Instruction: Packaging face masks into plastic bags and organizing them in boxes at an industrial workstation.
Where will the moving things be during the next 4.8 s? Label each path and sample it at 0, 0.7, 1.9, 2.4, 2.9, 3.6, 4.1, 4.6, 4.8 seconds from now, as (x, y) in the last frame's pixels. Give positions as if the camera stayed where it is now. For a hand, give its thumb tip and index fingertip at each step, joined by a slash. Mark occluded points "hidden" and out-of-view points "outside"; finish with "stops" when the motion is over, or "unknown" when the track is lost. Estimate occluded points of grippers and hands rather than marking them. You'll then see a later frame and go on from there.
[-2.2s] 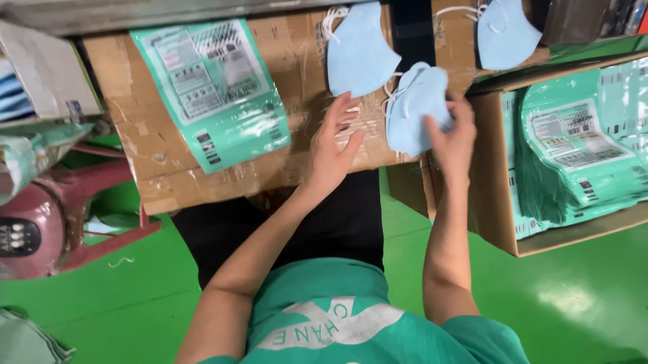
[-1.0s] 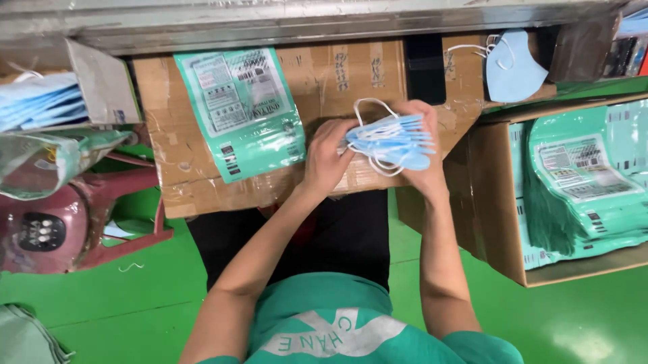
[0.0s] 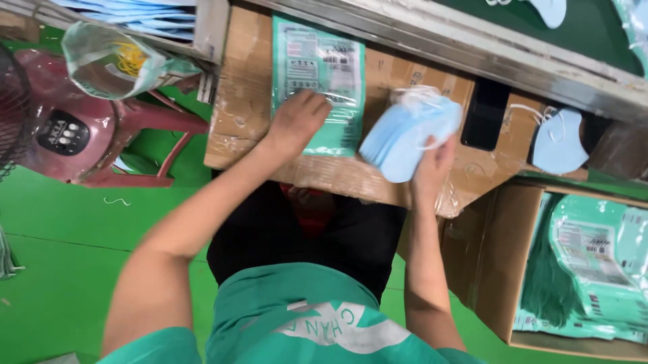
stack of blue face masks: (410, 136) (363, 149) hidden hidden hidden hidden hidden hidden hidden
stack of blue face masks: hidden hidden outside outside outside outside (469, 34) (411, 168) (418, 171)
green plastic mask bag: (318, 85) (339, 83) (432, 145) (354, 201) (353, 196) (477, 109) outside hidden hidden
left hand: (321, 123)/(328, 112) (348, 127)/(348, 121) (416, 203)/(422, 198) (297, 164)/(295, 147) (318, 167)/(322, 161) (420, 47)/(426, 4) (477, 72)/(487, 63) (393, 185)/(401, 125) (395, 191)/(405, 135)
right hand: (430, 137)/(439, 123) (371, 136)/(384, 135) (439, 174)/(448, 157) (404, 182)/(416, 172) (390, 170)/(393, 170) (483, 141)/(484, 123) (503, 139)/(562, 115) (402, 182)/(459, 145) (391, 191)/(438, 152)

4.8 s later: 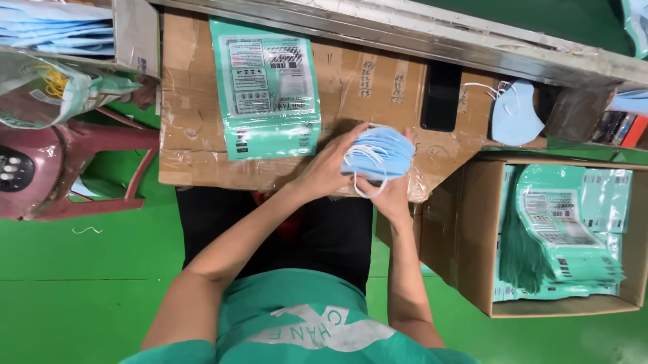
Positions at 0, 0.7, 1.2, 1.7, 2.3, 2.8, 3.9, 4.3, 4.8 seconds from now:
stack of blue face masks: (379, 155) (384, 142) (321, 134) (313, 151) (312, 139) hidden hidden hidden hidden
green plastic mask bag: (266, 89) (263, 89) (266, 76) (248, 89) (266, 92) (307, 85) (305, 199) (335, 184) outside
left hand: (360, 178)/(360, 121) (289, 143)/(294, 125) (278, 131)/(283, 113) (278, 122)/(279, 113) (296, 136)/(289, 124) (314, 148)/(312, 130) (289, 169)/(282, 164) (319, 148)/(315, 142) outside
right hand: (356, 178)/(394, 134) (400, 144)/(407, 129) (339, 124)/(336, 109) (323, 140)/(329, 133) (329, 124)/(343, 100) (337, 117)/(325, 107) (370, 137)/(370, 127) (361, 145)/(361, 132) (477, 105)/(471, 82)

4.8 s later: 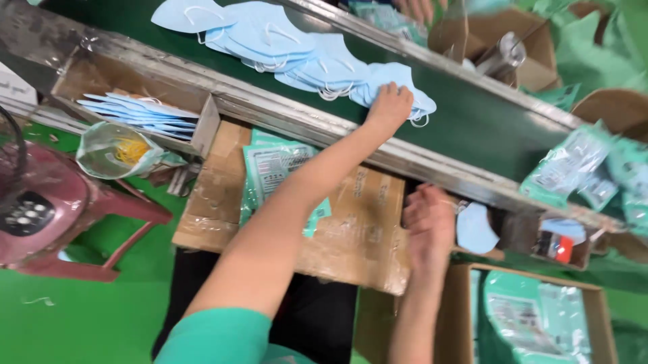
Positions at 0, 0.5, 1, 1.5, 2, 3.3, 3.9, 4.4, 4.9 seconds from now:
stack of blue face masks: (395, 91) (415, 232) (358, 241) (361, 234) (351, 224) (323, 238) hidden hidden hidden
green plastic mask bag: (283, 182) (283, 182) (283, 182) (283, 182) (284, 182) (323, 189) (326, 195) (333, 188) (337, 221)
left hand: (403, 106)/(410, 91) (395, 218)/(418, 209) (344, 257)/(342, 203) (342, 242)/(339, 206) (288, 215)/(291, 209) (289, 216)/(279, 195) (318, 234)/(318, 225) (329, 255)/(330, 254) (309, 219)/(307, 209)
right hand: (437, 208)/(432, 192) (404, 235)/(429, 216) (346, 249)/(380, 215) (368, 246)/(371, 234) (365, 224)/(367, 211) (334, 223)/(341, 217) (334, 230)/(328, 222) (348, 218)/(347, 212) (362, 226)/(374, 212)

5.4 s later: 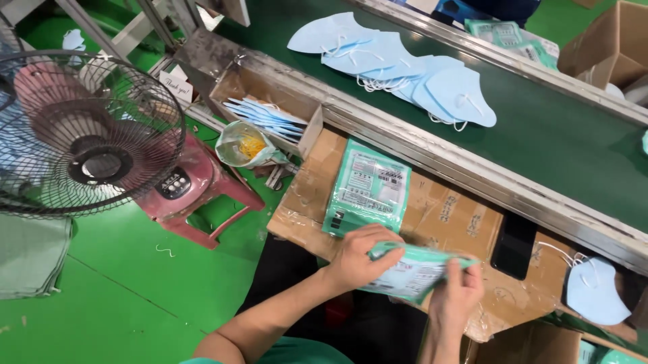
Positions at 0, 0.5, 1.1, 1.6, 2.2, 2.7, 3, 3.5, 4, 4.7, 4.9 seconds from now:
stack of blue face masks: (453, 95) (453, 95) (460, 88) (464, 259) (427, 236) (343, 223) (329, 216) (301, 209) (284, 215) (404, 251) (447, 271)
green plastic mask bag: (415, 271) (422, 275) outside outside outside hidden hidden hidden hidden hidden hidden
left hand: (398, 249)/(397, 243) (428, 253)/(426, 248) (439, 99)/(451, 88) (445, 272)/(460, 230) (408, 244)/(415, 234) (341, 223)/(361, 222) (328, 223)/(347, 219) (306, 218)/(324, 213) (273, 221)/(287, 214) (382, 255)/(390, 222) (426, 282)/(433, 232)
right hand: (456, 261)/(459, 255) (443, 262)/(445, 262) (527, 255)/(529, 241) (462, 270)/(506, 249) (480, 275)/(508, 258) (364, 234)/(366, 227) (349, 223)/(353, 222) (324, 211)/(320, 204) (279, 165)/(269, 133) (404, 265)/(445, 233) (437, 281)/(494, 261)

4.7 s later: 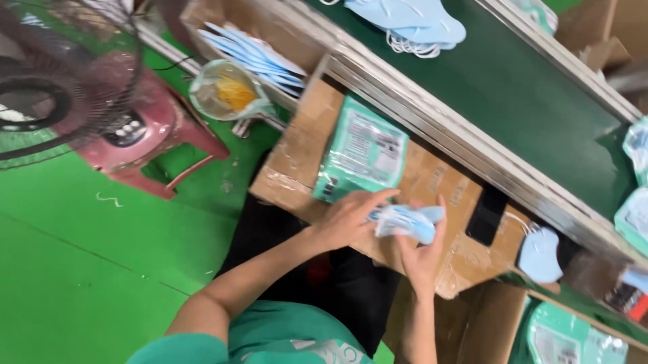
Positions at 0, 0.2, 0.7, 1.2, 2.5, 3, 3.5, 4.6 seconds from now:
stack of blue face masks: (407, 221) (437, 239) (441, 242) (416, 216) (386, 195) hidden hidden hidden
stack of blue face masks: (420, 22) (420, 22) (420, 22) (420, 22) (420, 22) (420, 22) (420, 22) (435, 39)
green plastic mask bag: (364, 152) (364, 152) (364, 152) (362, 151) (377, 146) (429, 202) (431, 247) outside
left hand: (378, 222)/(391, 190) (414, 246)/(429, 200) (420, 244)/(433, 209) (358, 187)/(361, 183) (375, 193)/(369, 174) (425, 245)/(437, 230) (404, 206)/(410, 198) (460, 78)/(483, 50)
right hand: (396, 231)/(440, 202) (423, 245)/(477, 229) (437, 247)/(458, 233) (433, 218)/(437, 203) (394, 218)/(393, 208) (422, 230)/(431, 224) (452, 231)/(453, 229) (580, 247)/(577, 227)

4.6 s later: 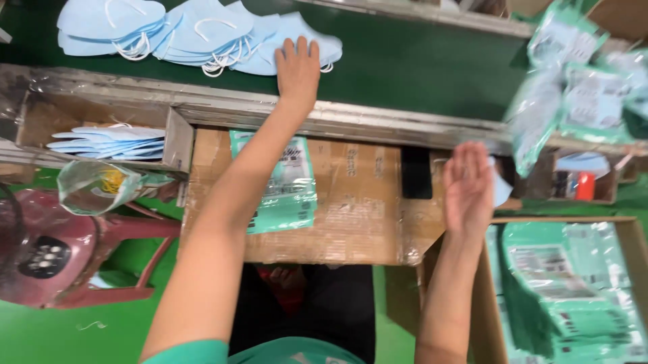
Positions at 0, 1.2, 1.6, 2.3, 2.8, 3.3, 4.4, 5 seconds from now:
stack of blue face masks: (291, 47) (372, 218) (267, 205) (202, 215) (201, 216) (208, 213) (375, 231) (363, 220)
left hand: (314, 70)/(314, 39) (360, 231)/(354, 198) (257, 213)/(253, 202) (206, 218)/(224, 210) (206, 217)/(224, 209) (191, 223)/(205, 211) (356, 234)/(351, 211) (327, 231)/(325, 208)
right hand: (478, 164)/(469, 147) (373, 231)/(379, 212) (322, 186)/(313, 168) (209, 213)/(203, 207) (201, 218)/(197, 209) (155, 174)/(142, 168) (371, 252)/(427, 215) (374, 225)/(379, 211)

